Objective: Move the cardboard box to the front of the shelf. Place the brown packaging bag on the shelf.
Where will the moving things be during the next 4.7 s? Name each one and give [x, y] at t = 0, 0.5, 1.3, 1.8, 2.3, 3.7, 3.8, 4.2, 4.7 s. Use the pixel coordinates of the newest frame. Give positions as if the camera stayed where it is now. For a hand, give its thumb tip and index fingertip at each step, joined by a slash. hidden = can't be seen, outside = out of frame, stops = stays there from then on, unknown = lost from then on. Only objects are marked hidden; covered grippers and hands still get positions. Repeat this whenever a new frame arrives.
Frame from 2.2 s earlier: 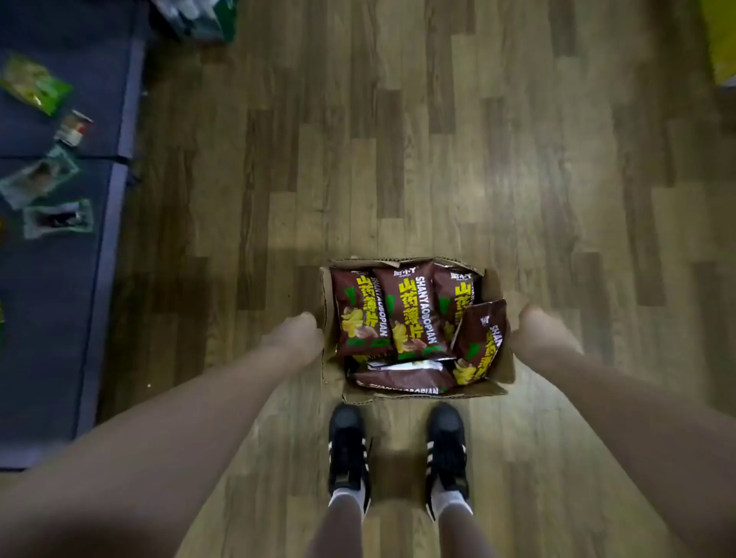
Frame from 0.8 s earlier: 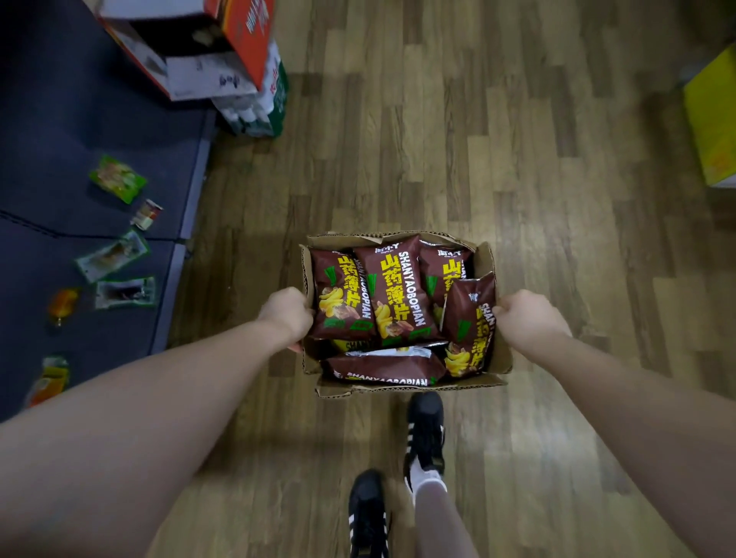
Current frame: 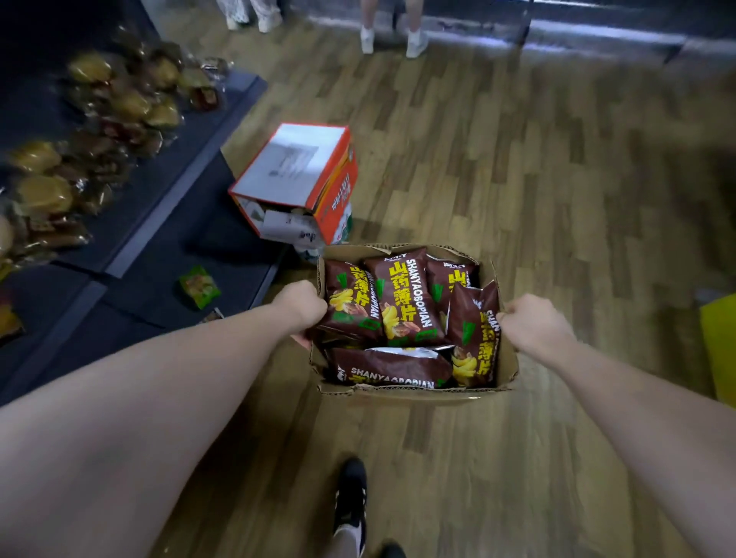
open cardboard box: [411, 323] [372, 164] [355, 23] outside outside [262, 17] [262, 17] [257, 11] [257, 11]
brown snack bag: [350, 301] [350, 301] [350, 301] [350, 301] [350, 301] [350, 301] [350, 301] [350, 301] [263, 161]
brown snack bag: [405, 297] [405, 297] [405, 297] [405, 297] [405, 297] [405, 297] [405, 297] [405, 297] [281, 134]
left hand: [317, 306]/[322, 319] [274, 162]/[283, 174] [263, 56]/[273, 70] [231, 55]/[229, 46] [220, 65]/[220, 49] [242, 86]/[245, 90] [244, 89]/[247, 85] [217, 53]/[200, 53] [264, 68]/[239, 70]
right hand: [508, 317]/[512, 331] [471, 164]/[473, 176] [430, 4]/[430, 17] outside outside/[326, 2] [285, 27]/[292, 26] [287, 26]/[292, 32] [260, 15]/[244, 13] [254, 61]/[231, 46]

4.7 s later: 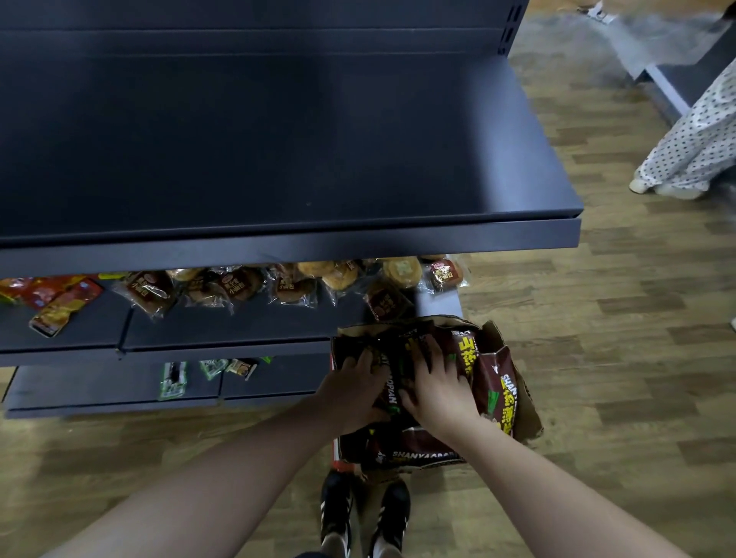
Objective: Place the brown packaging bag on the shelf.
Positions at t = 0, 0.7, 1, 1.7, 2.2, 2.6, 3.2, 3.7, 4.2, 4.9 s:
brown snack bag: [368, 380] [366, 376] [364, 378] [361, 366] [332, 330] [268, 333] [51, 144] outside outside outside
brown snack bag: [423, 374] [424, 372] [421, 375] [419, 352] [418, 318] [383, 317] [270, 144] [157, 36] [134, 12] [123, 6]
left hand: [389, 412]/[385, 365] [398, 383]/[379, 348] [389, 384]/[377, 347] [372, 362]/[380, 325] [344, 374]/[354, 323] [264, 387]/[277, 330] [108, 197]/outside [15, 59]/outside outside [114, 7]/outside
right hand: [400, 386]/[415, 337] [404, 402]/[402, 356] [404, 398]/[400, 362] [417, 354]/[411, 316] [410, 347]/[413, 297] [374, 376]/[366, 303] [219, 148]/[185, 7] [93, 7]/outside outside outside

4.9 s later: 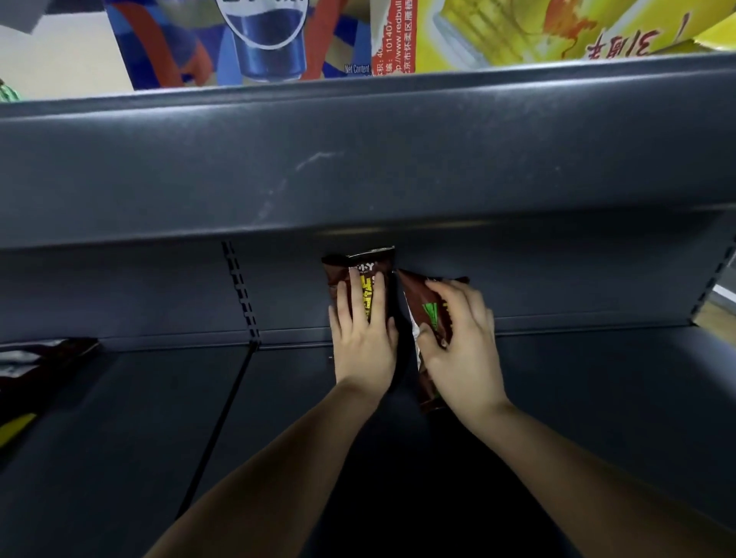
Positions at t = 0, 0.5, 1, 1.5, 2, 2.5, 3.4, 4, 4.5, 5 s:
brown snack bag: [362, 301] [354, 299] [361, 267] [364, 264] [364, 264] [364, 264] [364, 264] [364, 264] hidden hidden
brown snack bag: [431, 334] [375, 328] [369, 325] [365, 328] [366, 323] [367, 329] [385, 348] [385, 348] hidden hidden
left hand: [388, 319]/[374, 275] [338, 313]/[336, 299] [345, 293]/[355, 294] [391, 321]/[359, 294] [397, 323]/[332, 284] [361, 315]/[322, 302] outside outside outside outside
right hand: [424, 326]/[428, 278] [369, 326]/[372, 278] [346, 324]/[358, 279] [341, 365]/[398, 295] [351, 389]/[383, 332] [377, 373]/[398, 331] outside outside outside outside

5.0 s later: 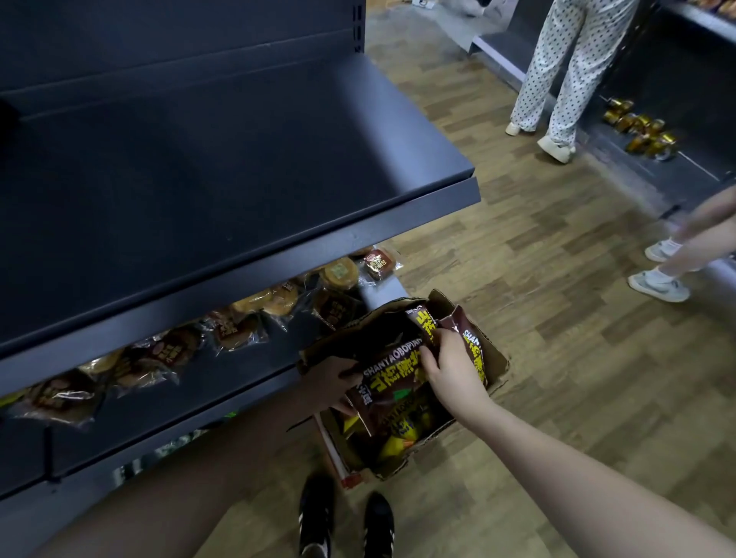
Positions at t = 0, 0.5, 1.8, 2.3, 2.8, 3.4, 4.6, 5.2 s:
brown snack bag: [391, 377] [372, 368] [393, 406] [366, 399] [356, 393] [367, 366] outside outside
brown snack bag: [468, 343] [468, 343] [433, 341] [420, 356] [408, 360] [426, 338] [260, 199] outside
left hand: [358, 379]/[364, 373] [340, 349]/[333, 343] [398, 362]/[388, 347] [384, 375]/[378, 358] [380, 393]/[381, 364] [382, 361]/[393, 326] [37, 211]/outside outside
right hand: [422, 344]/[431, 336] [404, 353]/[406, 365] [428, 356]/[433, 318] [392, 391]/[395, 342] [409, 401]/[396, 363] [420, 337]/[422, 298] [218, 173]/[189, 66] outside

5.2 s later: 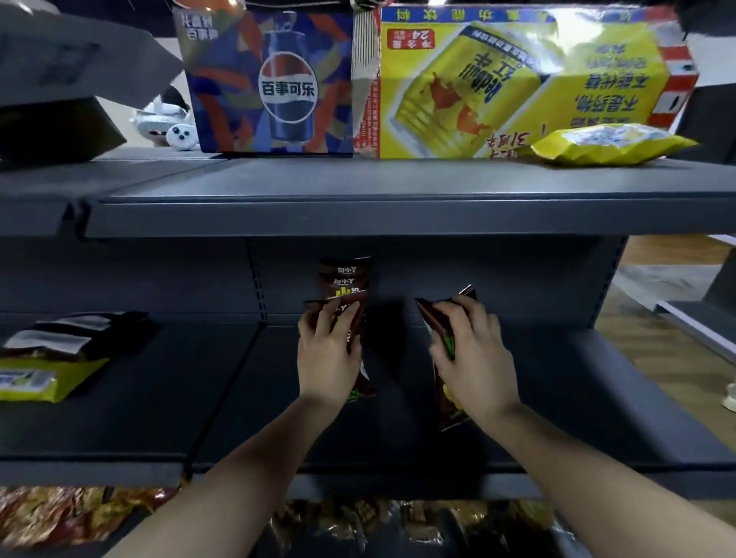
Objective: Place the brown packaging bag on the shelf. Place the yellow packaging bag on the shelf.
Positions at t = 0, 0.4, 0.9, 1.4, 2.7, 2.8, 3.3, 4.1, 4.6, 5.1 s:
brown snack bag: [340, 347] [345, 327] [342, 320] [339, 320] [342, 287] stops
brown snack bag: [451, 357] [418, 334] [396, 338] [356, 348] [343, 339] [342, 334] [344, 335] [340, 336] [345, 343] [345, 343]
left hand: [352, 340]/[351, 305] [360, 328]/[359, 298] [362, 318]/[357, 290] [339, 329]/[330, 324] [351, 319]/[333, 299] [357, 320]/[328, 292] [359, 320]/[318, 297] [331, 314]/[305, 304] [519, 407]/[503, 390] [642, 556]/[614, 543]
right hand: [434, 337]/[437, 307] [406, 316]/[411, 290] [385, 319]/[391, 295] [346, 324]/[353, 301] [318, 369]/[352, 312] [320, 366]/[352, 309] [323, 383]/[358, 317] [348, 371]/[369, 350] [529, 430]/[527, 432] outside

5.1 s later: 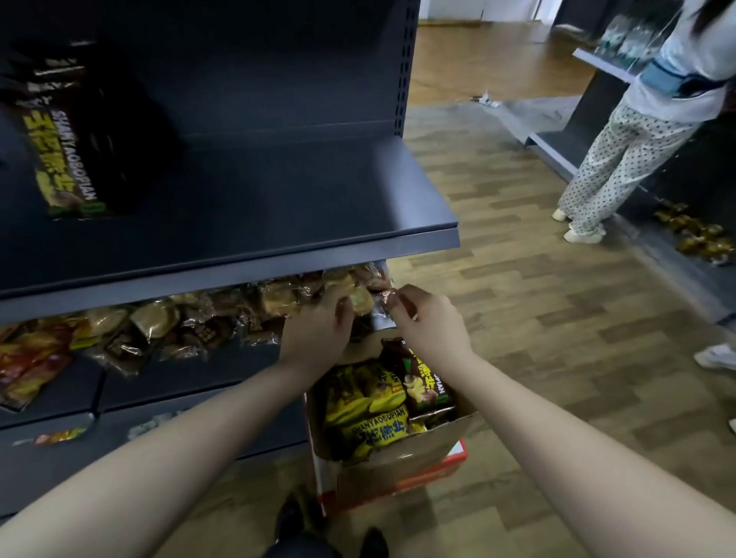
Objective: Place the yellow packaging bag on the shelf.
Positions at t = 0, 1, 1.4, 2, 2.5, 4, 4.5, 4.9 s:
brown snack bag: [423, 383] [403, 362] [401, 361] [389, 379] [355, 399] [346, 380] [351, 373] [360, 354]
yellow snack bag: hidden hidden hidden [410, 359] [408, 368] [410, 375] [415, 369] [424, 347]
left hand: [350, 297]/[345, 297] [380, 374]/[375, 366] [394, 347]/[398, 358] [380, 350]/[370, 348] [362, 346]/[346, 358] [366, 376]/[356, 357] [370, 358]/[364, 341] [380, 361]/[376, 330]
right hand: [391, 297]/[393, 306] [395, 374]/[416, 338] [396, 366]/[417, 329] [406, 370]/[406, 376] [408, 383]/[413, 380] [376, 378]/[377, 356] [406, 374]/[402, 341] [417, 366]/[422, 323]

